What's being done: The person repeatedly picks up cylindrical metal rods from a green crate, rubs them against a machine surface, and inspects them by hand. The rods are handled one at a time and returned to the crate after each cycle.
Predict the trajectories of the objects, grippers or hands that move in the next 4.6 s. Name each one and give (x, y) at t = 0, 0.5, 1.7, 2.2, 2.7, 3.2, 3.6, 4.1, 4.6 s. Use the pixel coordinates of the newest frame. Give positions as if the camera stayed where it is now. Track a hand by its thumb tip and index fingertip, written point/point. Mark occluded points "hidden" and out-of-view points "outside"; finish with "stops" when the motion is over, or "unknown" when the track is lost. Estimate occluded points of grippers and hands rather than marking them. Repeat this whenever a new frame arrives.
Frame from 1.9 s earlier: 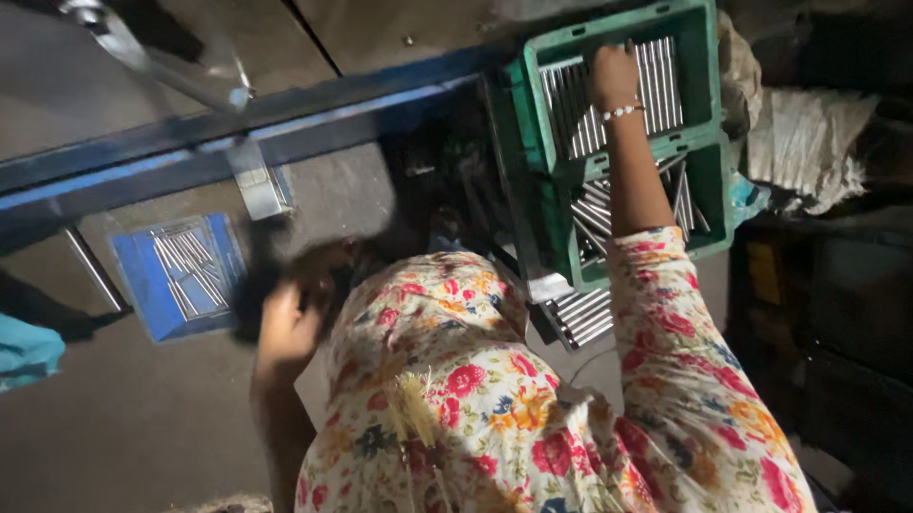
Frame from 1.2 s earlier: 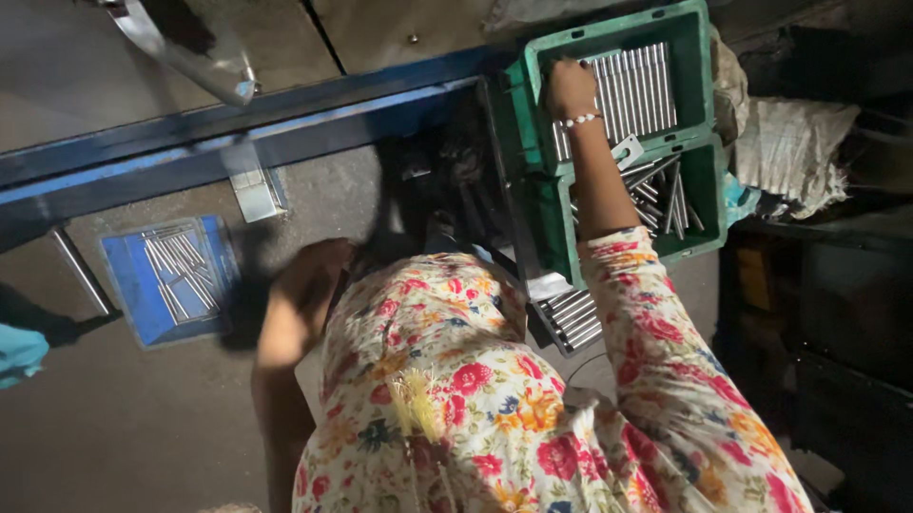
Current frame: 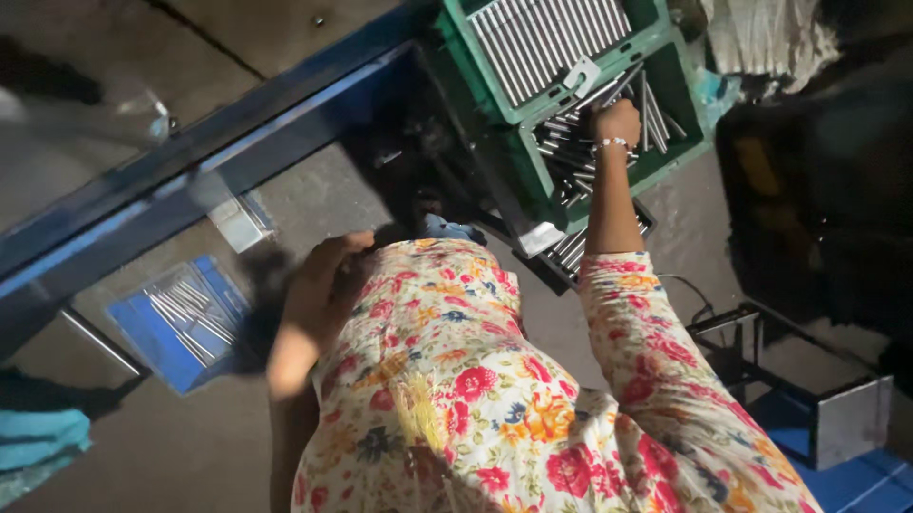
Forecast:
cylindrical steel rod: hidden (625, 94) (348, 277) (388, 263) (385, 223) (369, 225) (357, 240) (337, 247) (325, 256)
left hand: (364, 269)/(361, 241) (322, 279)/(310, 248) (309, 317)/(254, 336) (355, 311)/(326, 321) (332, 224)/(331, 199) (320, 242)/(318, 228) (305, 251)/(302, 239) (250, 311)/(235, 305) (241, 334)/(215, 324)
right hand: (595, 97)/(612, 106) (639, 69)/(625, 74) (376, 227)/(360, 232) (396, 220)/(386, 220) (388, 267)/(414, 225) (382, 259)/(391, 207) (378, 280)/(417, 241) (434, 221)/(466, 177) (415, 198)/(440, 161)

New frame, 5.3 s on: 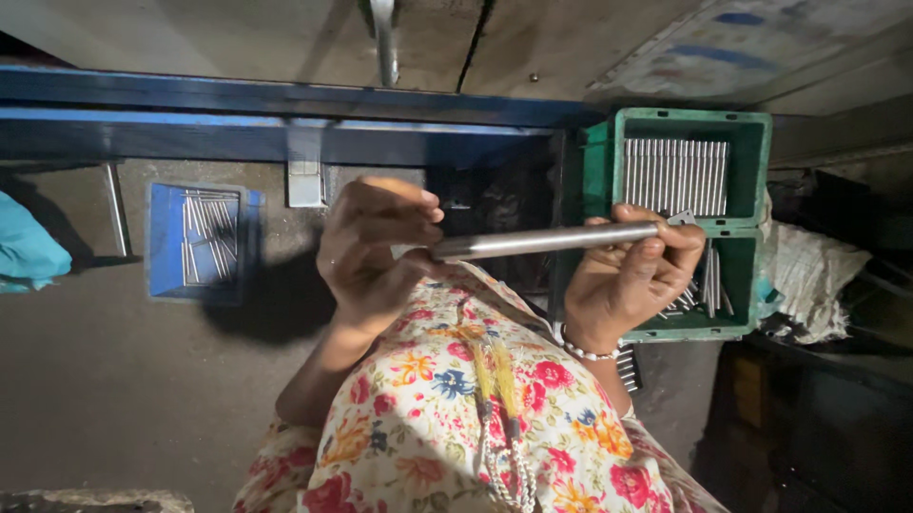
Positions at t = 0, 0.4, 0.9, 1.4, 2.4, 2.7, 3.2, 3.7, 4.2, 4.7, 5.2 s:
cylindrical steel rod: (545, 239) (530, 252) (527, 260) (510, 263) (505, 269) (444, 287) (332, 293) (331, 302) (332, 292) (445, 310) (587, 388)
left hand: (441, 254)/(429, 229) (451, 278)/(425, 234) (445, 289)/(413, 269) (446, 302)/(401, 291) (458, 308)/(415, 266) (398, 313)/(366, 265) (282, 275)/(260, 259) (260, 265)/(267, 284) (267, 265)/(284, 266) (389, 250)/(387, 257) (526, 381)/(520, 373)
right hand: (653, 245)/(665, 234) (642, 260)/(653, 248) (632, 256)/(640, 235) (611, 237)/(613, 224) (621, 264)/(618, 249) (551, 308)/(546, 294) (432, 378)/(422, 346) (400, 343)/(394, 337) (411, 337)/(402, 329) (472, 349)/(479, 340) (632, 402)/(642, 391)

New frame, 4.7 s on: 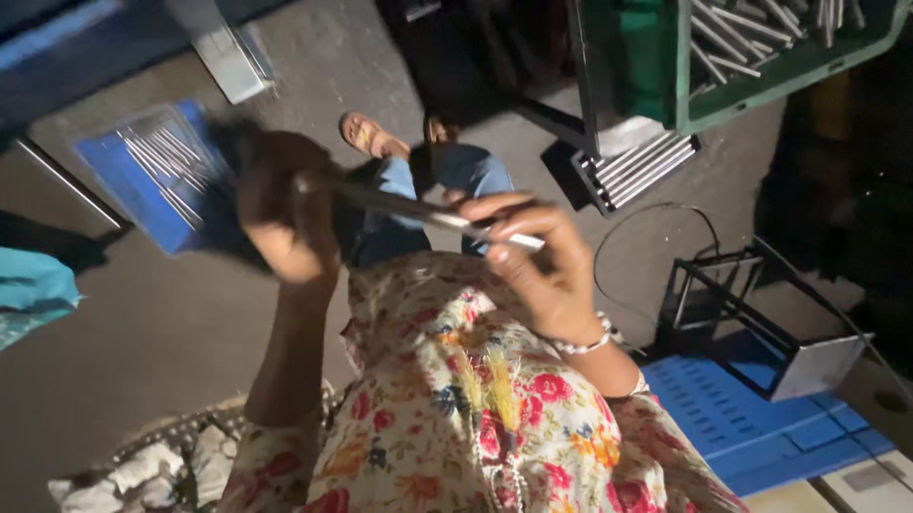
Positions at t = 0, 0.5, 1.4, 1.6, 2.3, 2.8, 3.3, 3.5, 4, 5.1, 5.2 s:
cylindrical steel rod: (435, 217) (661, 245) (699, 219) (617, 236) (648, 287) (621, 366) (628, 411) (639, 418) (640, 404) (800, 372) (848, 408)
left hand: (314, 173)/(325, 170) (577, 285)/(565, 258) (616, 263)/(586, 247) (536, 307)/(511, 301) (663, 403)/(616, 284) (608, 500)/(582, 323) outside/(593, 375) outside/(592, 352) (553, 483)/(628, 373) (748, 433)/(804, 210) (786, 471)/(872, 230)
right hand: (491, 251)/(497, 238) (725, 235)/(738, 213) (765, 208)/(765, 192) (686, 199)/(673, 161) (660, 194)/(633, 166) (679, 282)/(643, 245) (692, 302)/(657, 293) (713, 320)/(686, 307) (777, 344)/(720, 309) (895, 399)/outside outside

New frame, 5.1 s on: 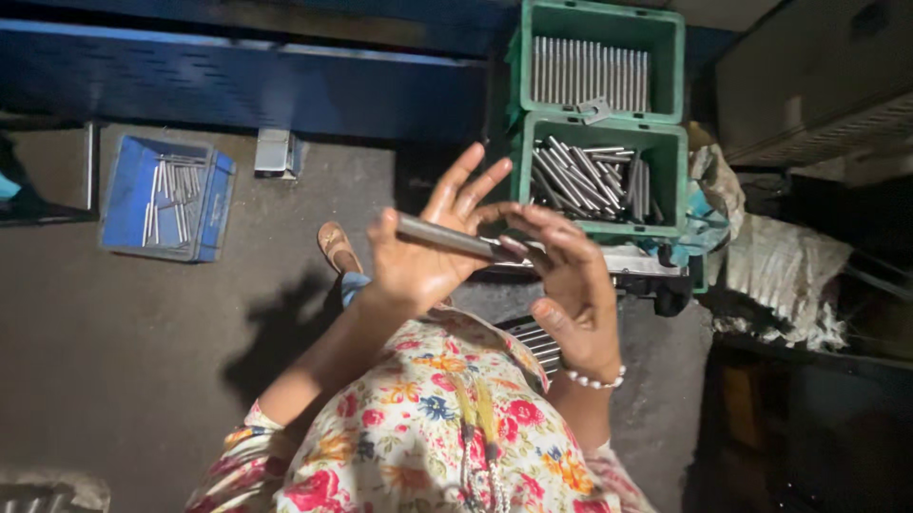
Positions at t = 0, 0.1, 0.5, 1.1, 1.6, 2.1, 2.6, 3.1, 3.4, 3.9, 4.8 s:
cylindrical steel rod: (456, 241) (456, 224) (525, 199) (484, 216) (495, 231) (480, 236) (462, 246) (456, 208) (446, 242) (473, 242) (498, 213)
left hand: (380, 214)/(482, 144) (374, 197)/(489, 123) (406, 144)/(514, 209) (417, 140)/(462, 222) (425, 155)/(485, 241) (420, 155)/(534, 124) (407, 157)/(521, 124) (392, 183)/(479, 138) (387, 171)/(481, 124) (439, 155)/(539, 131) (464, 259)/(491, 115)
right hand: (529, 301)/(544, 226) (530, 311)/(561, 216) (662, 239)/(693, 178) (715, 261)/(671, 204) (808, 290)/(736, 250) (777, 266)/(697, 229) (727, 182)/(693, 133) (435, 251)/(469, 145) (423, 359)/(427, 227) (441, 357)/(444, 249) (492, 222)/(464, 117)

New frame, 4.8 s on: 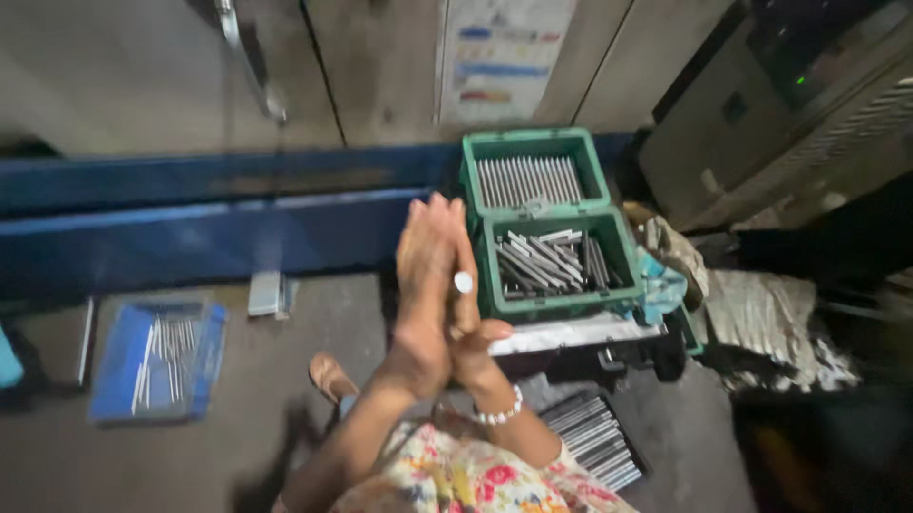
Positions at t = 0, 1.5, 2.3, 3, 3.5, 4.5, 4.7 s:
cylindrical steel rod: (462, 288) (650, 338) (470, 310) (310, 238) (117, 205) hidden hidden
left hand: (438, 323)/(441, 215) (515, 366)/(480, 265) (381, 290)/(398, 257) (240, 251)/(266, 179) (78, 184)/(123, 132) outside/(6, 183) outside/(20, 183)
right hand: (459, 295)/(424, 223) (713, 374)/(715, 342) (460, 314)/(452, 300) (293, 246)/(289, 224) (121, 206)/(81, 171) (145, 69)/(110, 88) (123, 49)/(72, 54)

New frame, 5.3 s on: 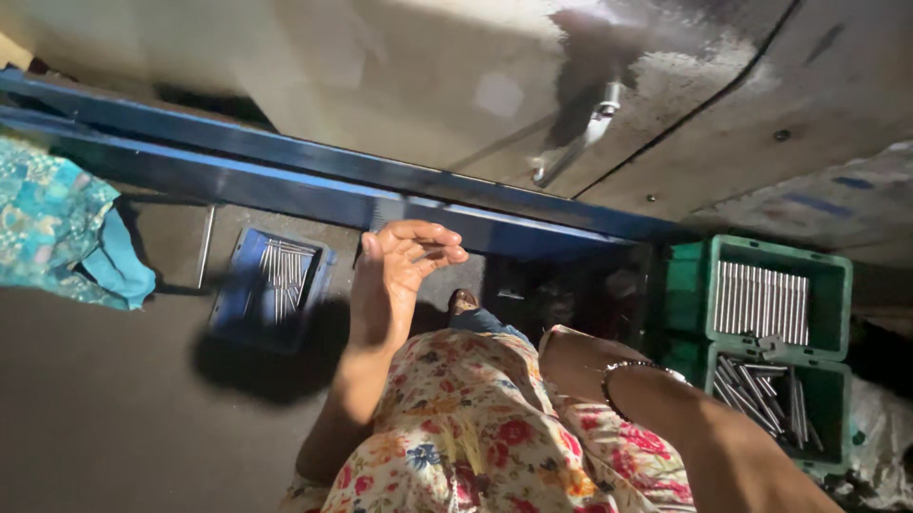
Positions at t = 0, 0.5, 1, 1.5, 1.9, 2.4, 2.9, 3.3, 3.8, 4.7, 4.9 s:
cylindrical steel rod: hidden hidden (866, 268) (664, 195) (650, 194) (683, 211) (624, 187) (401, 223) (359, 275) (711, 251) (767, 274)
left hand: (360, 241)/(433, 235) (466, 194)/(527, 212) (507, 177)/(562, 203) (549, 207)/(564, 200) (592, 227)/(591, 179) (604, 232)/(597, 212) (554, 232)/(554, 217) (382, 283)/(380, 276) (346, 354)/(341, 340) (613, 291)/(605, 253) (655, 301)/(655, 260)
right hand: outside outside outside (694, 176)/(685, 164) (691, 181)/(659, 164) (740, 199)/(692, 187) (678, 173)/(617, 168) (428, 164)/(387, 211) (354, 219)/(343, 263) (768, 234)/(727, 249) (839, 255)/(799, 278)

